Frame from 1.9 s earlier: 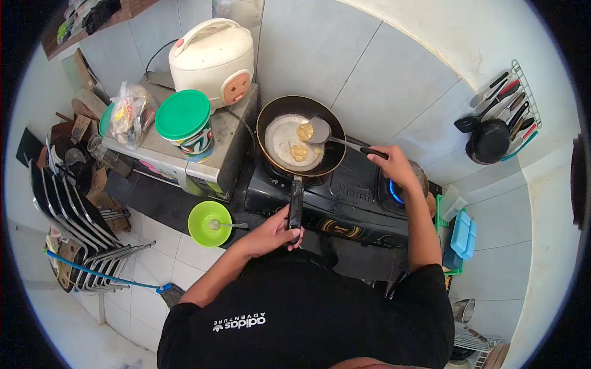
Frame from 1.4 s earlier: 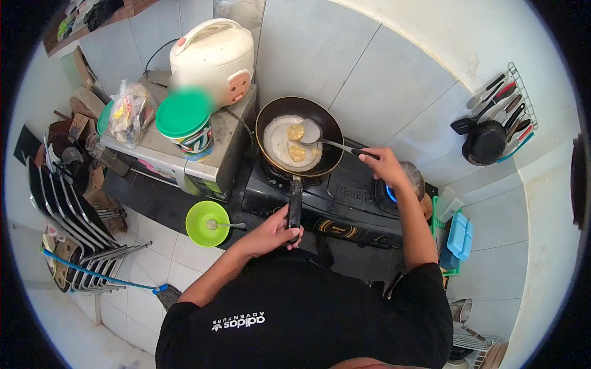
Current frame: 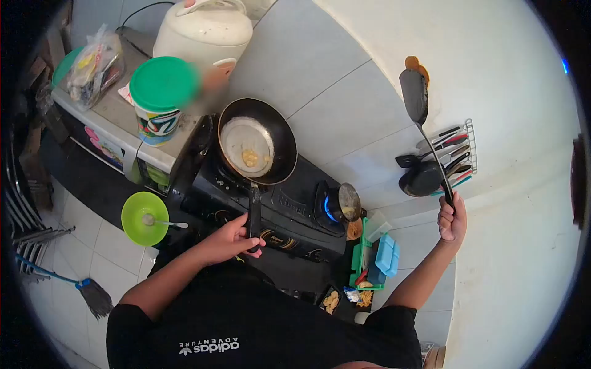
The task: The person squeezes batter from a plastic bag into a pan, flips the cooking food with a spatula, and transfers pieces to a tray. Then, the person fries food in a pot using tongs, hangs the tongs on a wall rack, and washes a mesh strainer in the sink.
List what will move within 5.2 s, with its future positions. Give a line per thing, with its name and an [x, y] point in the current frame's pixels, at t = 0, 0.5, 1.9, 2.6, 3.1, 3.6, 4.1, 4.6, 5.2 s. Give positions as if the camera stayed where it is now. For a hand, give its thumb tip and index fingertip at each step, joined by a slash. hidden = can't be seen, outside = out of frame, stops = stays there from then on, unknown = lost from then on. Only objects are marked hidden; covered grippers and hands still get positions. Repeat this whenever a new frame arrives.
metal spatula with black handle: [429, 145] [406, 215] [357, 330] [365, 321] [371, 325] [384, 327] [383, 311] [370, 268] [319, 200]
small golden fritter: [417, 67] [387, 152] [340, 299] [335, 295] [335, 295] [335, 295] [335, 295] hidden hidden
left hand: [258, 241]/[262, 214] [249, 227]/[260, 231] [298, 303]/[297, 303] [302, 308]/[302, 305] [297, 307]/[297, 304] [293, 304]/[292, 302] [272, 287]/[273, 286] [265, 245]/[270, 228] [259, 227]/[258, 222]
right hand: [458, 192]/[445, 186] [431, 261]/[423, 254] [357, 346]/[357, 343] [367, 337]/[371, 332] [372, 344]/[373, 342] [377, 352]/[374, 348] [374, 342]/[368, 338] [362, 309]/[353, 307] [331, 240]/[337, 238]

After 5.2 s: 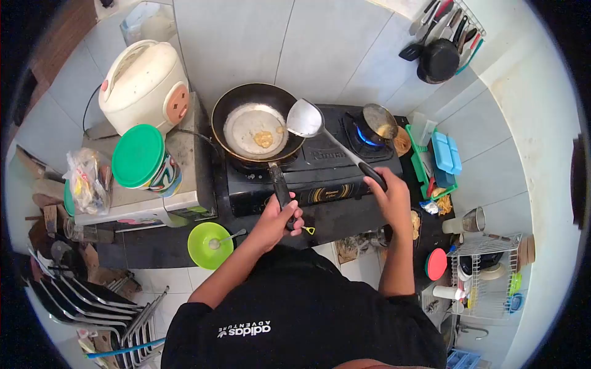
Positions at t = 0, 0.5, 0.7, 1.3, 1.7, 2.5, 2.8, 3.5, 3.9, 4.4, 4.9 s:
metal spatula with black handle: [338, 145] [312, 112] [305, 108] [305, 106] [305, 105] [311, 131] [309, 130] [288, 146] stops
left hand: [295, 202]/[294, 197] [276, 200]/[279, 195] [276, 199]/[280, 194] [276, 199]/[280, 193] [276, 199]/[281, 193] [295, 204]/[296, 188] [293, 209]/[298, 196] stops
right hand: [369, 178]/[376, 172] [343, 121]/[350, 112] [337, 112]/[344, 103] [339, 105]/[344, 98] [340, 102]/[345, 97] [350, 127]/[360, 119] [339, 118]/[354, 113] [305, 141]/[323, 133] [304, 145]/[324, 137] [306, 149]/[326, 144] [307, 147]/[329, 143]

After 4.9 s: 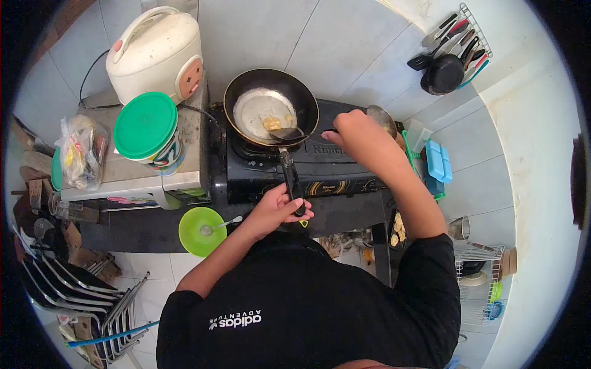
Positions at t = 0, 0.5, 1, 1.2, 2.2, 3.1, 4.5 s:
metal spatula with black handle: [307, 136] [306, 135] [303, 134] [302, 135] [296, 136] stops
right hand: [325, 138]/[345, 136] [322, 135]/[343, 135] [323, 138]/[342, 138] [320, 141]/[340, 141] [314, 144]/[324, 145] [312, 141]/[325, 142] [309, 143]/[323, 146]

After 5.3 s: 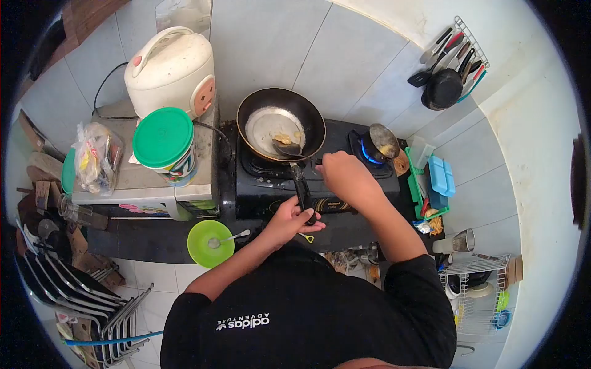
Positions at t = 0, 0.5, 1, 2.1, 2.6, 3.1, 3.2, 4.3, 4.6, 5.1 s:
metal spatula with black handle: [303, 156] [300, 155] [298, 154] [305, 158] [301, 156] [304, 156] [304, 155] [299, 147] [316, 138] [418, 179]
small golden fritter: [282, 139] [282, 139] [282, 139] [282, 139] [282, 139] [282, 139] [282, 139] [285, 130] [285, 109] [394, 125]
right hand: [320, 171]/[330, 169] [326, 171]/[325, 169] [321, 167]/[322, 167] [325, 178]/[333, 174] [314, 172]/[325, 173] [318, 172]/[328, 174] [316, 169]/[326, 170] [316, 165]/[318, 164] [338, 158]/[344, 154] [440, 222]/[440, 214]

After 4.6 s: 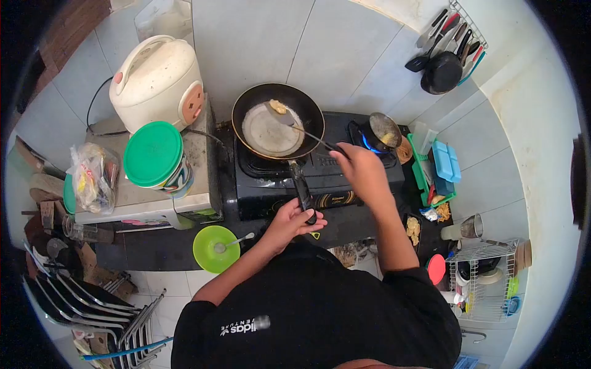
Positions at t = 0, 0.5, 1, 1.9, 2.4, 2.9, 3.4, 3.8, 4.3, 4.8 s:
metal spatula with black handle: [312, 137] [422, 172] [491, 235] [438, 266] [442, 266] [448, 261] [447, 260] [443, 259] [449, 264] [452, 244]
small golden fritter: [278, 107] [392, 115] [492, 171] [419, 235] [417, 241] [419, 241] [417, 245] stops
left hand: [311, 209]/[315, 202] [321, 227]/[333, 232] [353, 255]/[357, 250] [391, 265]/[389, 263] [395, 265]/[392, 263] [390, 264]/[389, 263] [379, 262]/[379, 261] [381, 257]/[381, 258] [491, 304]/[500, 265] outside
right hand: [336, 155]/[343, 151] [447, 216]/[447, 207] [493, 273]/[492, 262] [443, 283]/[443, 280] [448, 281]/[448, 279] [453, 272]/[456, 273] [453, 267]/[456, 268] [453, 266]/[456, 267] [462, 272]/[462, 271] [468, 258]/[465, 259]

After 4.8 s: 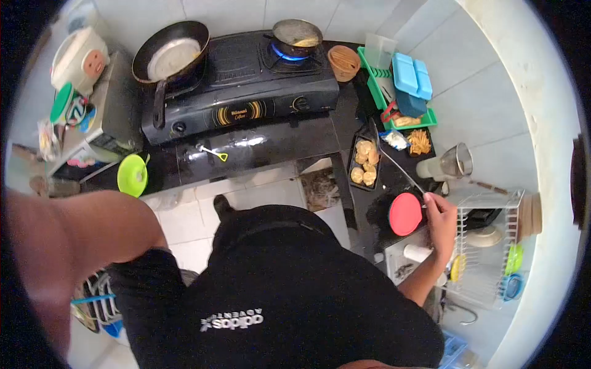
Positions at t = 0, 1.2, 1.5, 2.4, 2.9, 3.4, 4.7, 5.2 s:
metal spatula with black handle: [397, 165] [191, 37] [151, 52] stops
right hand: [428, 193]/[425, 194] [209, 55]/[222, 48] [166, 49]/[179, 43] [170, 46]/[185, 42] [166, 47]/[182, 42] [164, 47]/[179, 42] stops

